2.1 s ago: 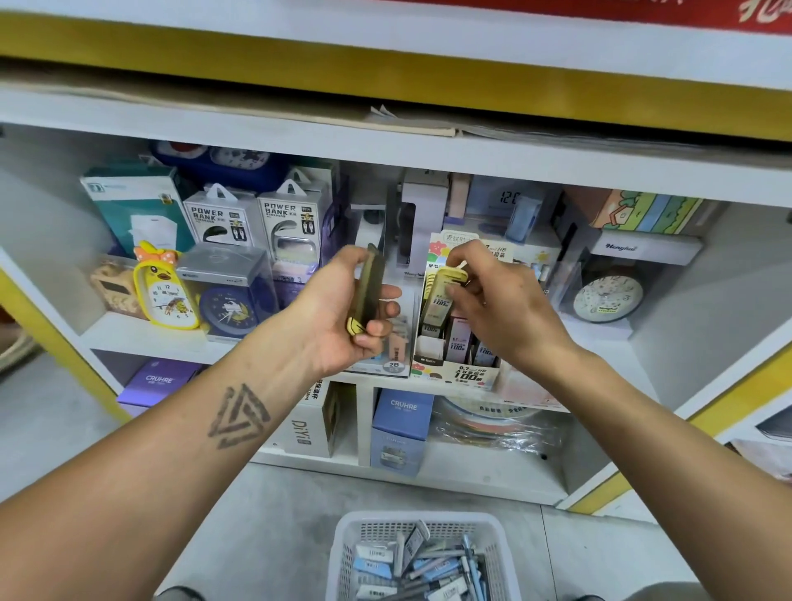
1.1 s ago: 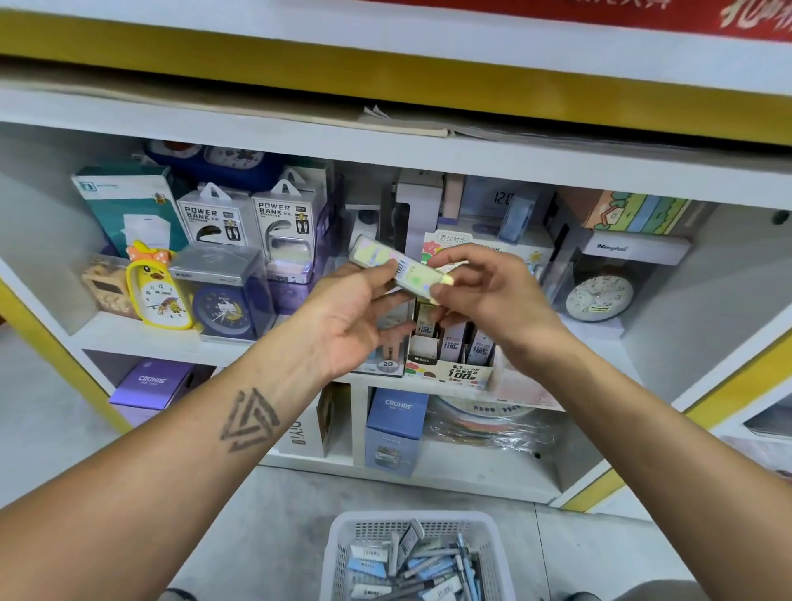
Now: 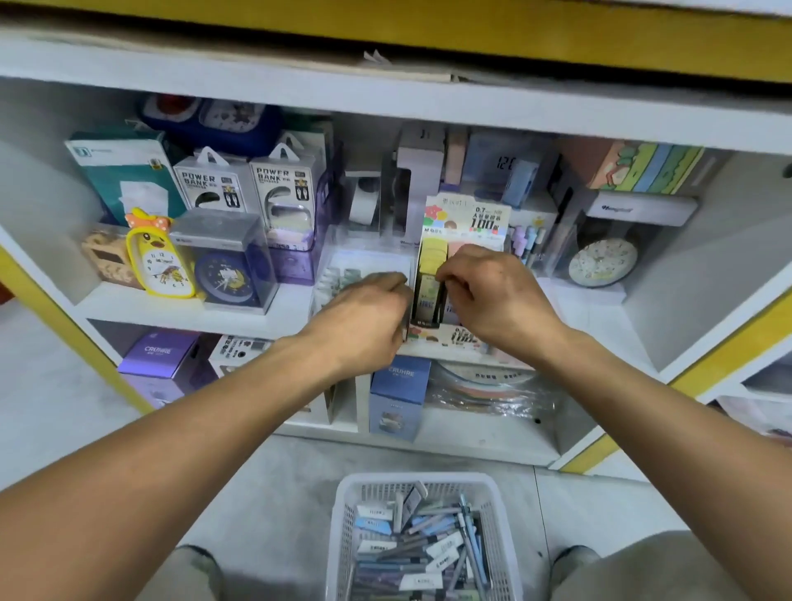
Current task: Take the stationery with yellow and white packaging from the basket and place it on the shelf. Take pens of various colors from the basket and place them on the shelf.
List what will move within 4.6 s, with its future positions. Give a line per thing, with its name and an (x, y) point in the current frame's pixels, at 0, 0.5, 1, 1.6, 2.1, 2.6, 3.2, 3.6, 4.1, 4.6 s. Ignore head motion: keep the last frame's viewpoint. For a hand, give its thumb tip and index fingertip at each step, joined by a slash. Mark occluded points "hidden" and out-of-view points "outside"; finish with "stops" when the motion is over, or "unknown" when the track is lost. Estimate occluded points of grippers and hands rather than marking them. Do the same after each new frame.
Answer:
yellow pencil lead case: hidden hidden hidden hidden hidden outside outside (415, 589) (488, 445) (491, 317)
yellow pencil lead case: hidden hidden hidden hidden hidden hidden hidden (420, 600) (490, 456) (489, 327)
bunch of pastel pens: hidden hidden hidden hidden (419, 578) (405, 577) (400, 566) (415, 527) (464, 393) (443, 299)
left hand: (392, 321)/(403, 310) (389, 553)/(376, 537) outside/(385, 561) outside/(412, 555) outside/(421, 548) outside/(410, 564) outside/(404, 591) (413, 589)/(429, 555) (496, 438)/(501, 412) (485, 314)/(494, 309)
right hand: (456, 278)/(439, 279) (466, 555)/(463, 548) (443, 598)/(447, 575) outside/(430, 571) (467, 589)/(461, 561) (475, 586)/(468, 561) (481, 594)/(474, 592) (462, 565)/(448, 551) (530, 423)/(529, 402) (544, 294)/(542, 294)

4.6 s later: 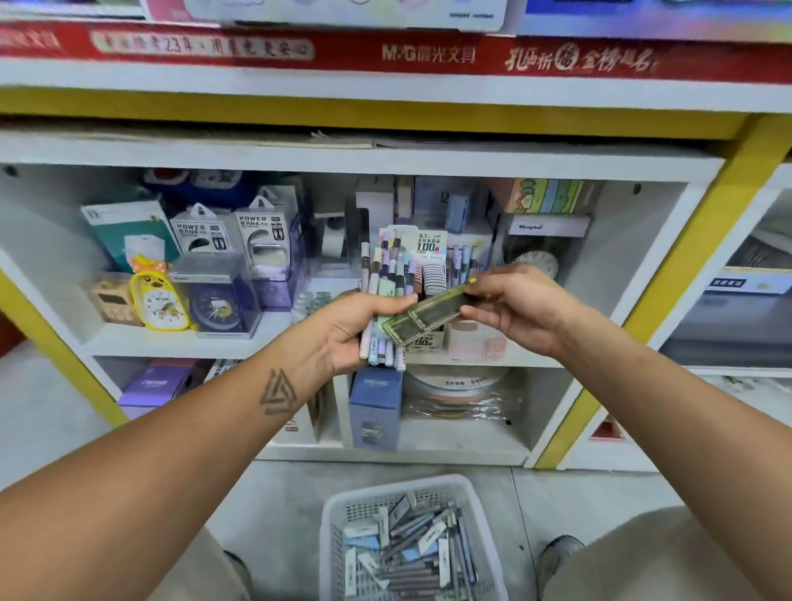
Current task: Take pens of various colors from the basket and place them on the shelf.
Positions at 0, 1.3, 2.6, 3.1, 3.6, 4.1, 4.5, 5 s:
yellow pencil lead case: (428, 315) (395, 295) hidden hidden hidden hidden hidden hidden
yellow pencil lead case: (428, 322) (358, 276) (397, 289) (383, 305) hidden hidden hidden hidden
bunch of pastel pens: (386, 301) (304, 264) (315, 271) (330, 272) (405, 290) (438, 299) (402, 282) (417, 280)
gray pen: hidden hidden hidden hidden hidden (473, 257) (501, 259) (478, 270)
small green lead case: hidden (305, 264) (315, 279) (328, 283) (397, 300) (424, 310) (394, 290) (411, 291)
left hand: (418, 309)/(426, 306) (331, 283)/(324, 265) (339, 294)/(340, 287) (355, 296)/(360, 288) (422, 318)/(432, 304) (446, 329)/(462, 319) (423, 306)/(439, 286) (438, 306)/(450, 293)
right hand: (466, 293)/(464, 293) (386, 282)/(410, 288) (395, 274)/(421, 273) (391, 277)/(395, 265) (461, 234)/(455, 234) (505, 231)/(503, 229) (516, 239)/(520, 233) (489, 257)/(490, 254)

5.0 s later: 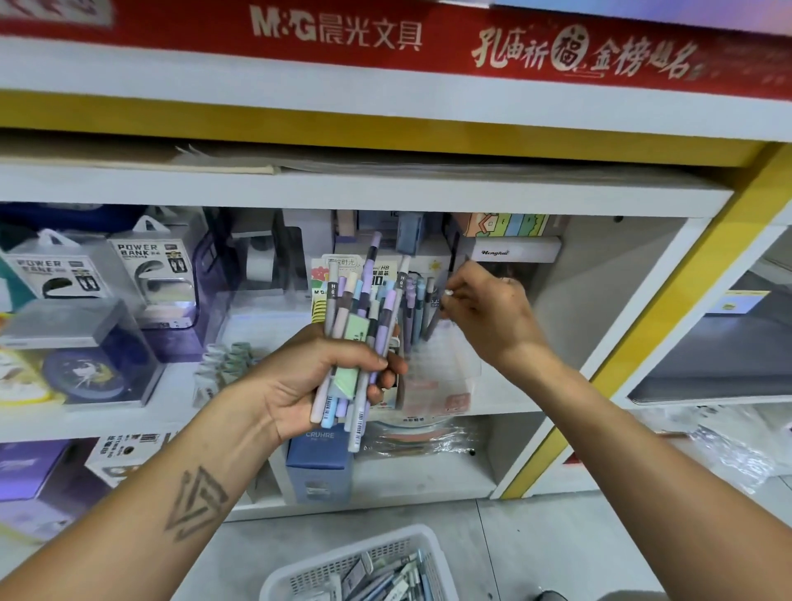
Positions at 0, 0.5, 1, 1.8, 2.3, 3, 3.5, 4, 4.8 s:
bunch of pastel pens: (358, 341) (373, 344) (364, 343) (372, 351) (391, 365) (345, 350) (351, 346) (368, 354) (364, 344)
gray pen: (396, 297) (413, 298) (460, 306) (439, 306) hidden hidden hidden hidden hidden
purple pen: hidden hidden (375, 279) (386, 286) (419, 305) (444, 299) (415, 323) hidden hidden
blue-gray pen: hidden hidden hidden hidden hidden hidden hidden (410, 329) (428, 314)
small green lead case: (350, 356) (365, 361) (361, 351) (369, 361) (385, 378) (344, 348) (350, 345) (363, 351) (357, 341)
left hand: (386, 381)/(402, 353) (401, 380)/(419, 353) (395, 366)/(407, 347) (403, 376)/(417, 352) (416, 401)/(440, 372) (377, 366)/(388, 351) (384, 361)/(393, 347) (400, 365)/(412, 350) (391, 354)/(404, 340)
right hand: (449, 297)/(450, 294) (448, 285)/(435, 274) (487, 257)/(493, 252) (459, 291)/(447, 282) (437, 271)/(433, 266) (464, 268)/(472, 268) (420, 309)/(424, 309) (413, 302)/(412, 298) (442, 293)/(443, 281)

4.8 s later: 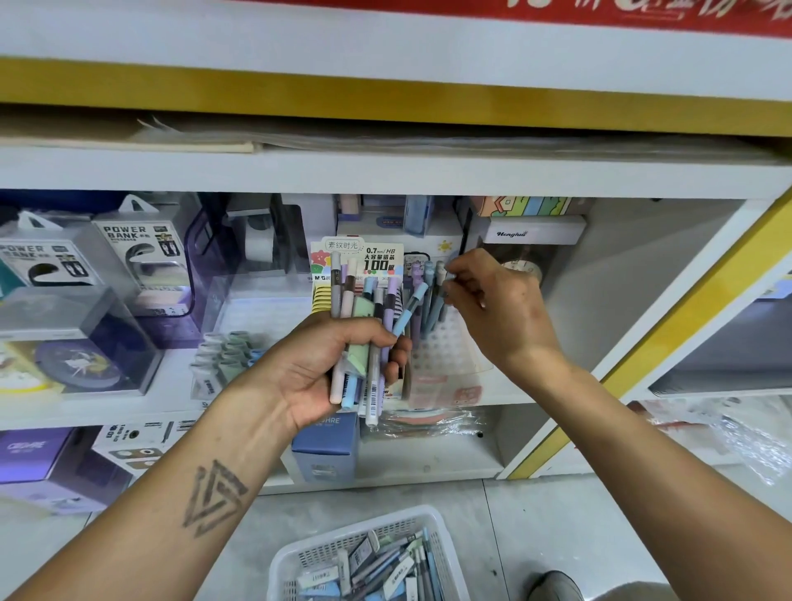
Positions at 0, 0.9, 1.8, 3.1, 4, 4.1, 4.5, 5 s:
light blue pen: (407, 315) (416, 321) (435, 312) hidden hidden hidden hidden hidden
purple pen: hidden (389, 347) (388, 348) (426, 322) hidden hidden hidden hidden
gray pen: hidden hidden hidden (376, 335) (450, 319) (464, 306) (468, 292) (466, 288)
right hand: (453, 281)/(454, 267) (439, 271)/(426, 278) (447, 282)/(451, 275) (434, 297)/(441, 286) (471, 259)/(472, 253) (493, 250)/(494, 243) (488, 269)/(487, 260) (486, 271)/(484, 267)

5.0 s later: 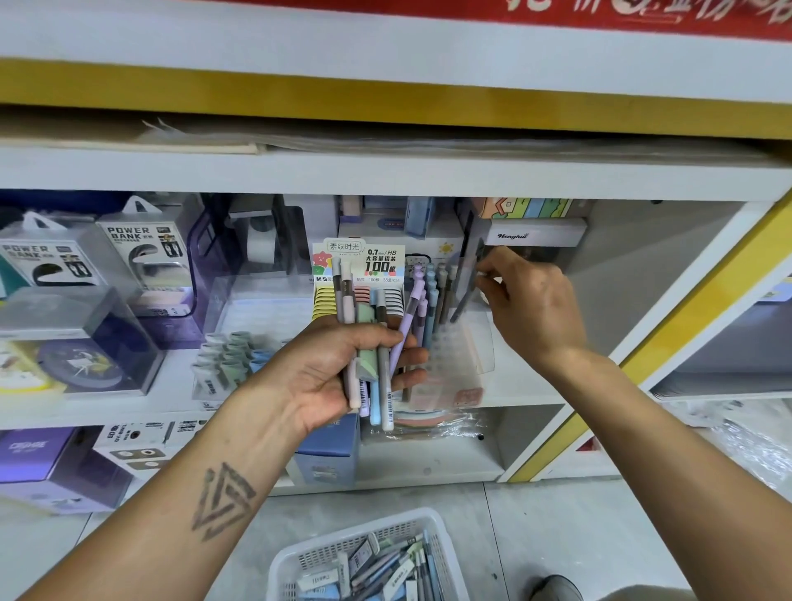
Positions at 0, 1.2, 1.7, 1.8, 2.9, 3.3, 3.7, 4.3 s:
purple pen: (405, 325) (400, 323) (398, 324) (399, 323) (416, 327) (451, 308) (428, 330) hidden
gray pen: (385, 369) (377, 368) (376, 369) (376, 369) (392, 372) (378, 365) (381, 369) (409, 356)
left hand: (407, 349)/(418, 336) (396, 348)/(408, 337) (397, 350)/(407, 337) (397, 350)/(407, 337) (414, 350)/(422, 335) (389, 340)/(403, 331) (394, 348)/(409, 334) (415, 349)/(429, 337)
right hand: (487, 273)/(485, 269) (460, 278)/(460, 266) (463, 260)/(464, 255) (467, 250)/(467, 244) (434, 274)/(432, 285) (465, 264)/(469, 259) (433, 307)/(443, 302) (432, 286)/(430, 279)

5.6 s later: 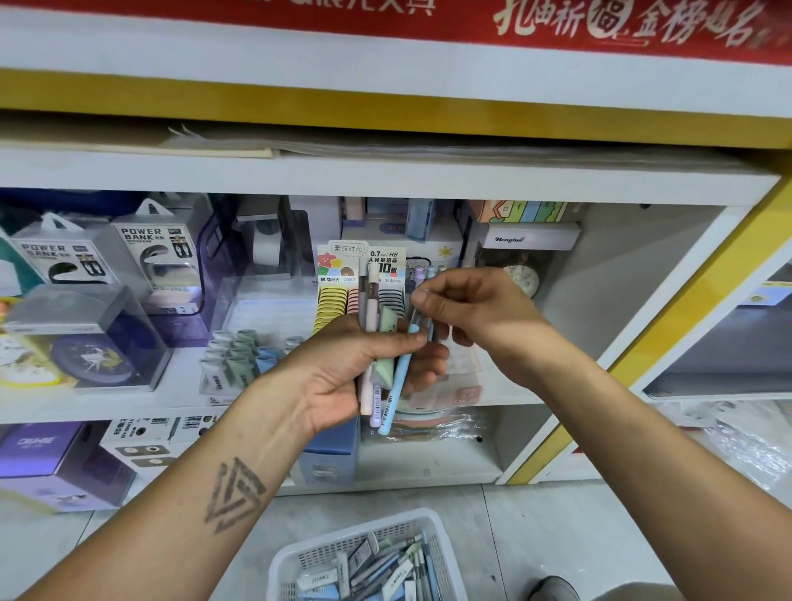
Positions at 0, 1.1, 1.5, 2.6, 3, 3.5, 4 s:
bunch of pastel pens: (372, 351) (370, 347) (374, 339) (173, 332) (150, 333) (134, 341) (124, 347)
light blue pen: (401, 369) (435, 319) hidden hidden hidden hidden hidden
small green lead case: (385, 348) (397, 340) (411, 337) (293, 326) (271, 315) (249, 322) (247, 336)
left hand: (429, 346)/(439, 343) (404, 336)/(422, 332) (411, 335)/(425, 323) (201, 311)/(211, 303) (166, 320)/(191, 312) (146, 329)/(175, 322) (149, 333)/(170, 326)
right hand: (418, 297)/(415, 305) (435, 294)/(433, 298) (411, 307)/(415, 300) (317, 306)/(310, 297) (287, 297)/(278, 287) (266, 301)/(264, 305) (273, 326)/(244, 322)

